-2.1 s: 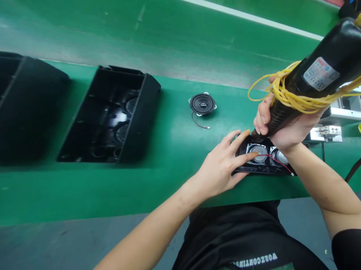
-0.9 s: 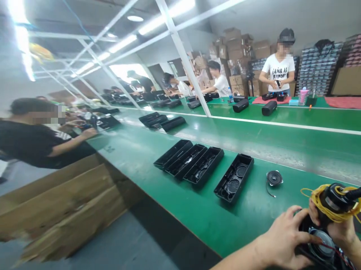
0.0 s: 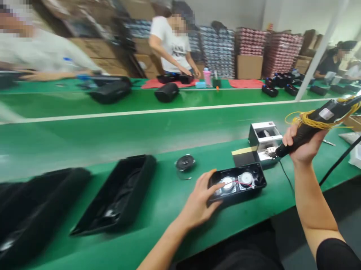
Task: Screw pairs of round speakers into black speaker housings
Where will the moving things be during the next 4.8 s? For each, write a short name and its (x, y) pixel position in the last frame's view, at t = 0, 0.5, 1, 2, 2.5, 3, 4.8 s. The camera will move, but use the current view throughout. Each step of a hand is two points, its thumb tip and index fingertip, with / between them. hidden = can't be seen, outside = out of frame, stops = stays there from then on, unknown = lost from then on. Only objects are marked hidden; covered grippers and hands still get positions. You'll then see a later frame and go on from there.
black electric screwdriver with yellow cord: (313, 126) (297, 127) (294, 127) (290, 134) hidden hidden (291, 151)
left hand: (216, 195)/(223, 184) (237, 195)/(243, 178) (243, 182)/(243, 189) (241, 196)/(247, 179) (242, 194)/(248, 179) (243, 196)/(249, 178) (240, 197)/(246, 179)
right hand: (334, 128)/(296, 135) (301, 129)/(285, 130) (302, 127)/(285, 131) (310, 130)/(284, 135) unknown

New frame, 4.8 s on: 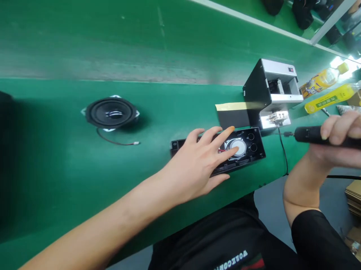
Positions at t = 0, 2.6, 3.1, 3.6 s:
black electric screwdriver with yellow cord: (333, 136) (259, 166) (265, 179) (321, 130)
left hand: (226, 171)/(237, 150) (223, 175)/(237, 148) (223, 176)/(238, 150) (223, 180)/(238, 150)
right hand: outside (233, 183)/(257, 178) (246, 184)/(256, 181) outside

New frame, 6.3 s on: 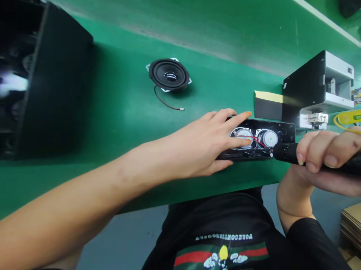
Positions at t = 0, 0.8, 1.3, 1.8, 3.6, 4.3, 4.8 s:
black electric screwdriver with yellow cord: (354, 150) (307, 152) (307, 171) hidden (340, 180) outside outside
left hand: (229, 159)/(249, 142) (230, 161)/(250, 143) (230, 162)/(248, 144) (235, 165)/(249, 144) (246, 149)/(246, 153) (241, 149)/(244, 154) (236, 144)/(236, 149)

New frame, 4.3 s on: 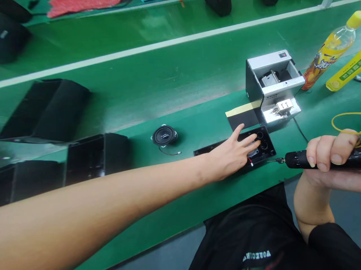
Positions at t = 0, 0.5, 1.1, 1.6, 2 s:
black electric screwdriver with yellow cord: (324, 159) (327, 157) (278, 140) (237, 147) (236, 155)
left hand: (235, 161)/(240, 164) (229, 159)/(231, 163) (223, 152)/(224, 157) (185, 151)/(184, 151) (205, 172)/(211, 177)
right hand: outside outside (337, 158)/(295, 117) unknown

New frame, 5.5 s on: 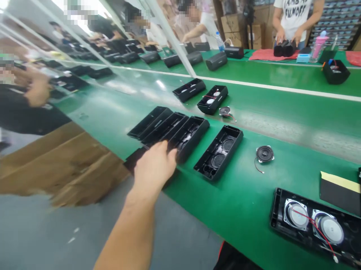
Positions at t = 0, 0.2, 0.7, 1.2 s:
round black speaker with red wire: (226, 113) (226, 113) (253, 103) (309, 155)
left hand: (178, 148)/(177, 144) (222, 117)/(217, 110) (246, 106)/(241, 99) (297, 157)/(308, 156)

